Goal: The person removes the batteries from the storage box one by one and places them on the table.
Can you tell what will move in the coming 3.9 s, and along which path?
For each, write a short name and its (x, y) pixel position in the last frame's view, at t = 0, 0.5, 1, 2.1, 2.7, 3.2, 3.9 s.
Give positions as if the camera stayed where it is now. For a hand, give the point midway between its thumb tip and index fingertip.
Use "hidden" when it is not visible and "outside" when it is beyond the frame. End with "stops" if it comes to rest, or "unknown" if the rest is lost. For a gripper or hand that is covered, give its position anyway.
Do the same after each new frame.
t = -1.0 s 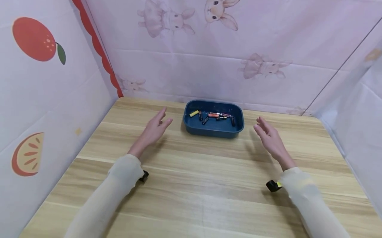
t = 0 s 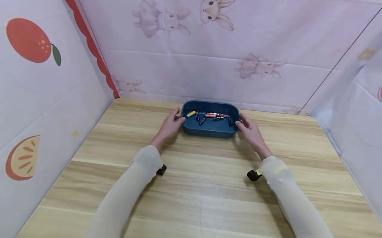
dark blue storage box: (211, 120) (211, 120) (209, 123) (203, 137) (201, 147) (200, 156) (200, 169)
left hand: (179, 112) (183, 113) (181, 118) (174, 134) (169, 145) (166, 155) (165, 169)
right hand: (236, 117) (233, 120) (232, 124) (229, 140) (228, 152) (229, 162) (230, 177)

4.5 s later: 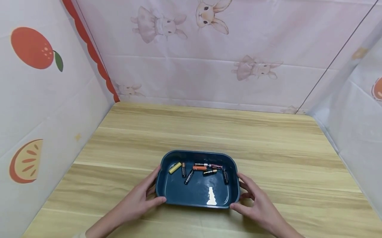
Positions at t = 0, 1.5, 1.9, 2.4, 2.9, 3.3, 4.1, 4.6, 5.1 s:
black and silver battery: (189, 177) (189, 177) (189, 177) (186, 181) (188, 183) (190, 172) (240, 121) (245, 142) (238, 155)
right hand: (229, 187) (194, 174) (186, 176) (186, 181) (187, 184) (189, 175) (235, 126) (242, 144) (235, 158)

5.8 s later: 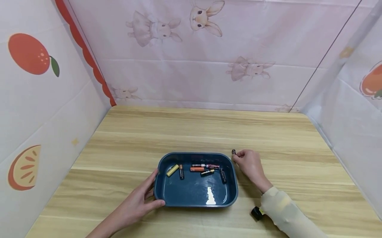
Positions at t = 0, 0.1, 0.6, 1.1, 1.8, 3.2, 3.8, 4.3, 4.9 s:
black battery with copper top: (181, 172) (181, 172) (181, 172) (181, 172) (181, 172) (181, 172) (181, 169) (179, 173) (189, 141)
right hand: (231, 157) (231, 157) (232, 156) (233, 156) (234, 156) (181, 168) (176, 174) (178, 178) (186, 147)

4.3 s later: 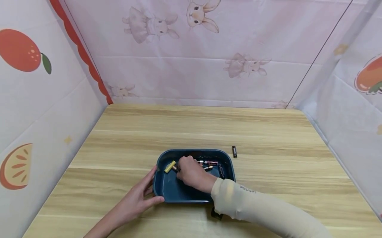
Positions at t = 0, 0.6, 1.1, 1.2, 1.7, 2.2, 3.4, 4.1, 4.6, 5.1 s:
black battery with copper top: (177, 171) (187, 137) (241, 109) (248, 111) (254, 129) (248, 141) (241, 151) stops
right hand: (176, 175) (184, 143) (235, 115) (241, 116) (248, 131) (244, 143) (237, 155) (237, 154) (239, 144) (211, 142)

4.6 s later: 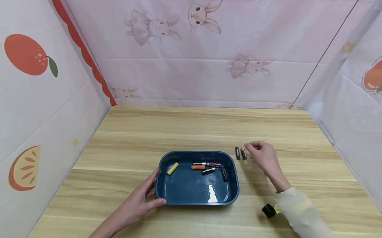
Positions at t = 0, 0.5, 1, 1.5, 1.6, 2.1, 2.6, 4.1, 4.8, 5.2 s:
yellow battery: (173, 169) (173, 169) (173, 169) (173, 169) (172, 169) (175, 172) (175, 171) (253, 117) (262, 136) (255, 147)
right hand: (242, 145) (213, 143) (179, 161) (171, 166) (171, 167) (173, 173) (173, 174) (249, 121) (258, 138) (250, 149)

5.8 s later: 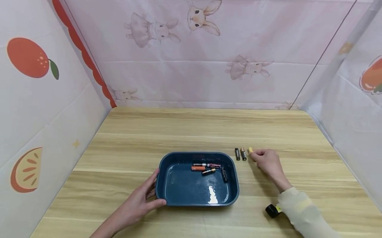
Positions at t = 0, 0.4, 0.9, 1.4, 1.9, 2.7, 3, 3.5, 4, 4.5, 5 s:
right hand: (247, 155) (246, 157) (246, 157) (247, 156) (249, 144) (231, 146) (224, 150) (211, 164) (205, 171) (203, 171) (201, 175)

